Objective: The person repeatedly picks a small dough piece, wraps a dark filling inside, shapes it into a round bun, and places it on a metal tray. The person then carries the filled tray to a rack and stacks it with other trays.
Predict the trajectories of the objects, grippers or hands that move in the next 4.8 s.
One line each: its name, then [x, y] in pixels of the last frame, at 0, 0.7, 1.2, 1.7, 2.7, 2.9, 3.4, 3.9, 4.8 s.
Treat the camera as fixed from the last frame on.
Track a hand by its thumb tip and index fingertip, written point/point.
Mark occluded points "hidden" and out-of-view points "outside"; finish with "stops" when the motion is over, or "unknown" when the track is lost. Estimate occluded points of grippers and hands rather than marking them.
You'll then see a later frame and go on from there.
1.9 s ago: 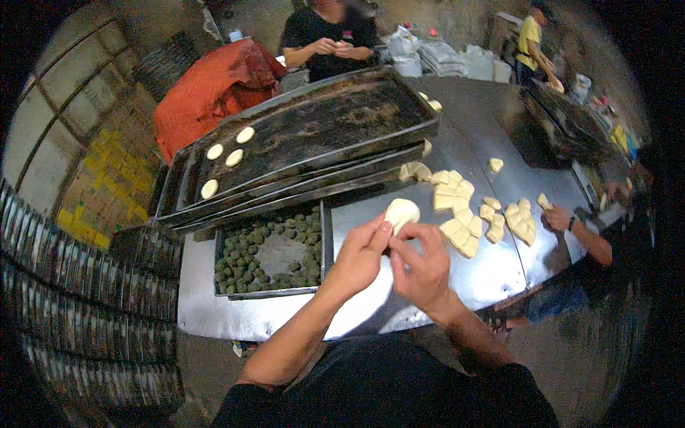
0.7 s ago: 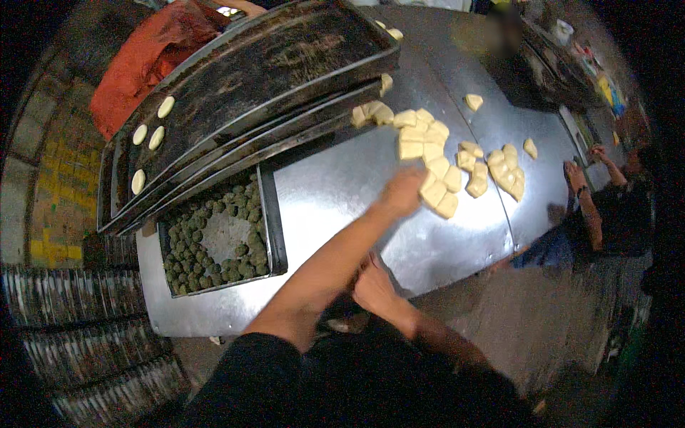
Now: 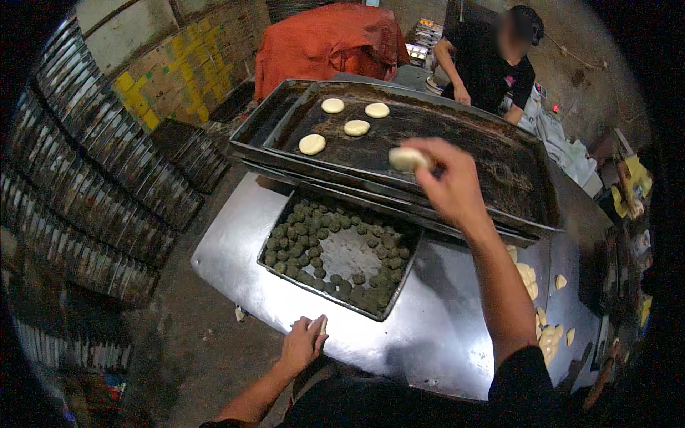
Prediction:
pale dough piece: [409, 159] [377, 157] stops
pale dough piece: [320, 325] [390, 327] [400, 366] [268, 336] [508, 312] [518, 310] [521, 303] [427, 340] [416, 340]
pale dough piece: hidden hidden hidden hidden hidden hidden [521, 345] [521, 345] [504, 340]
left hand: [326, 337]/[324, 318] [397, 325]/[390, 312] [335, 303]/[372, 323] [260, 330]/[266, 324] [485, 298]/[485, 272] [503, 295]/[503, 272] [490, 302]/[493, 303] [427, 337]/[422, 335] [494, 336]/[499, 329]
right hand: [419, 173]/[410, 151] [415, 313]/[418, 303] [444, 354]/[430, 348] [288, 262]/[288, 251] [490, 324]/[509, 315] [506, 335]/[526, 329] [502, 333]/[515, 325] [489, 350]/[498, 331] [420, 341]/[425, 327]

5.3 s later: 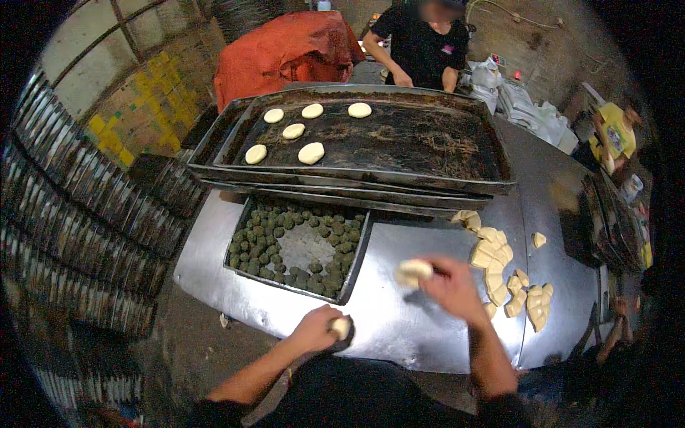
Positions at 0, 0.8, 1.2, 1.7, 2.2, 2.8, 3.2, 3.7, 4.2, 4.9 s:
pale dough piece: [414, 272] [369, 152] stops
pale dough piece: [340, 326] [308, 306] [426, 370] [258, 338] [234, 267] [442, 284] [474, 281] [450, 279] [401, 322] [399, 331]
left hand: [335, 331]/[342, 316] [318, 307]/[312, 296] [389, 264]/[412, 312] [264, 332]/[270, 325] [243, 272]/[252, 265] [409, 258]/[417, 235] [431, 253]/[443, 243] [427, 280]/[432, 272] [394, 311]/[391, 313] [485, 318]/[490, 311]
right hand: [420, 280]/[416, 262] [352, 267]/[356, 264] [496, 322]/[461, 334] [278, 252]/[272, 239] [252, 275]/[251, 260] [418, 284]/[438, 275] [444, 294]/[460, 284] [445, 329]/[446, 316] [480, 308]/[492, 274] [394, 344]/[401, 327]

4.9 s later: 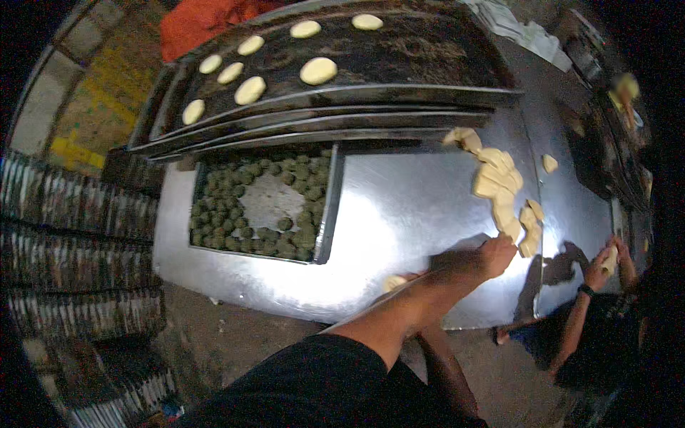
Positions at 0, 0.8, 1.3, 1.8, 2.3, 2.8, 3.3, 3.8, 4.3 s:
pale dough piece: [396, 284] [395, 67] stops
pale dough piece: [503, 242] [274, 290] [428, 319] [245, 312] [189, 259] [253, 221] [352, 241] [458, 235] [436, 266]
left hand: [496, 254]/[500, 246] [283, 296]/[274, 282] [442, 335]/[420, 305] [244, 301]/[244, 289] [195, 258]/[204, 246] [265, 201]/[277, 176] [316, 187]/[340, 162] [409, 212]/[425, 215] [422, 263]/[419, 259]
right hand: [393, 298]/[398, 278] [400, 57]/[405, 55] [552, 235]/[483, 249] [234, 256]/[236, 248] [196, 236]/[189, 217] [294, 247]/[291, 222] [369, 258]/[374, 249] [427, 270]/[439, 268] [453, 312]/[457, 306]

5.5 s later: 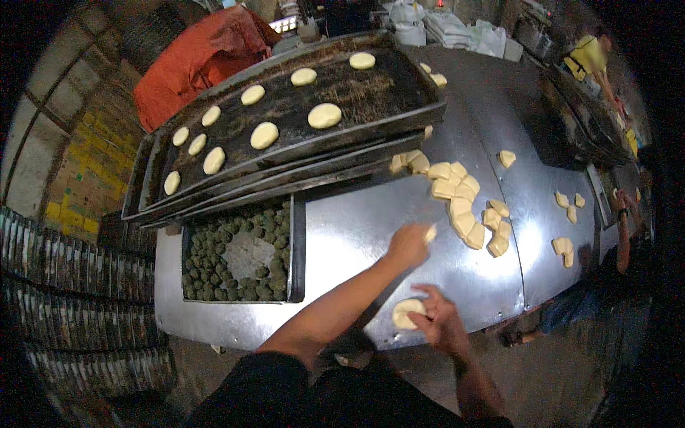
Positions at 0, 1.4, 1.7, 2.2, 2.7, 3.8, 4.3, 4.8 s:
pale dough piece: [408, 314] [387, 102] stops
pale dough piece: [430, 233] [197, 331] [225, 343] [192, 289] [183, 288] [374, 270] [395, 288] [381, 295]
left hand: [423, 244]/[426, 229] [202, 315]/[219, 314] [227, 338]/[230, 329] [195, 281]/[196, 271] [189, 282]/[186, 255] [368, 273]/[371, 270] [317, 253]/[330, 263] [473, 234]/[471, 224]
right hand: [410, 310]/[409, 295] [223, 325]/[220, 314] [203, 276]/[200, 263] [187, 303]/[182, 281] [211, 298]/[200, 284] [416, 311]/[415, 301] [343, 254]/[351, 221] [382, 305]/[383, 291]

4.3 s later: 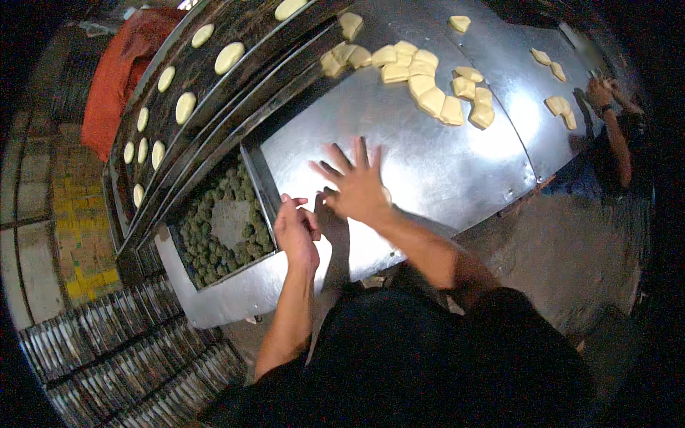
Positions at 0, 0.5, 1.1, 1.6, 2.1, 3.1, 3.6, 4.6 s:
pale dough piece: [385, 196] [379, 207] [154, 103] [164, 112] stops
pale dough piece: [451, 111] [451, 108] hidden hidden [241, 271] [190, 291] [195, 259] [299, 146]
left hand: [289, 190]/[310, 194] [459, 112]/[453, 102] [284, 292]/[265, 277] [288, 292]/[275, 284] [190, 251]/[256, 237] [200, 285]/[204, 270] [208, 234]/[207, 210] [302, 161]/[319, 144]
right hand: [317, 180]/[311, 143] [383, 217]/[379, 202] [161, 113]/[146, 105] [82, 157]/[87, 135] [292, 159]/[289, 167] [204, 275]/[186, 269] [226, 257]/[217, 247] [333, 205]/[315, 200]

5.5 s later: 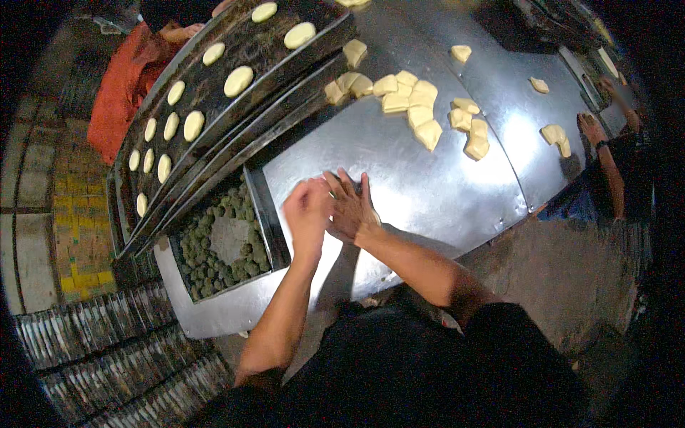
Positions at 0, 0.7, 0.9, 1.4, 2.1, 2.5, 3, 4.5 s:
pale dough piece: hidden [347, 174] [198, 81] [202, 87] stops
pale dough piece: [428, 135] [330, 256] [281, 301] [272, 312] [188, 318] [230, 329] [196, 299] [343, 257]
left hand: [325, 184]/[332, 191] [340, 255]/[331, 250] [297, 302]/[285, 293] [286, 303]/[276, 295] [186, 293]/[218, 295] [231, 324]/[235, 313] [211, 279]/[208, 266] [343, 238]/[338, 238]
right hand: [320, 217]/[317, 186] [352, 184]/[337, 171] [210, 87]/[196, 77] [198, 156]/[196, 150] [228, 307]/[225, 295] [209, 271]/[199, 268] [209, 289]/[198, 265] [379, 263]/[370, 252]

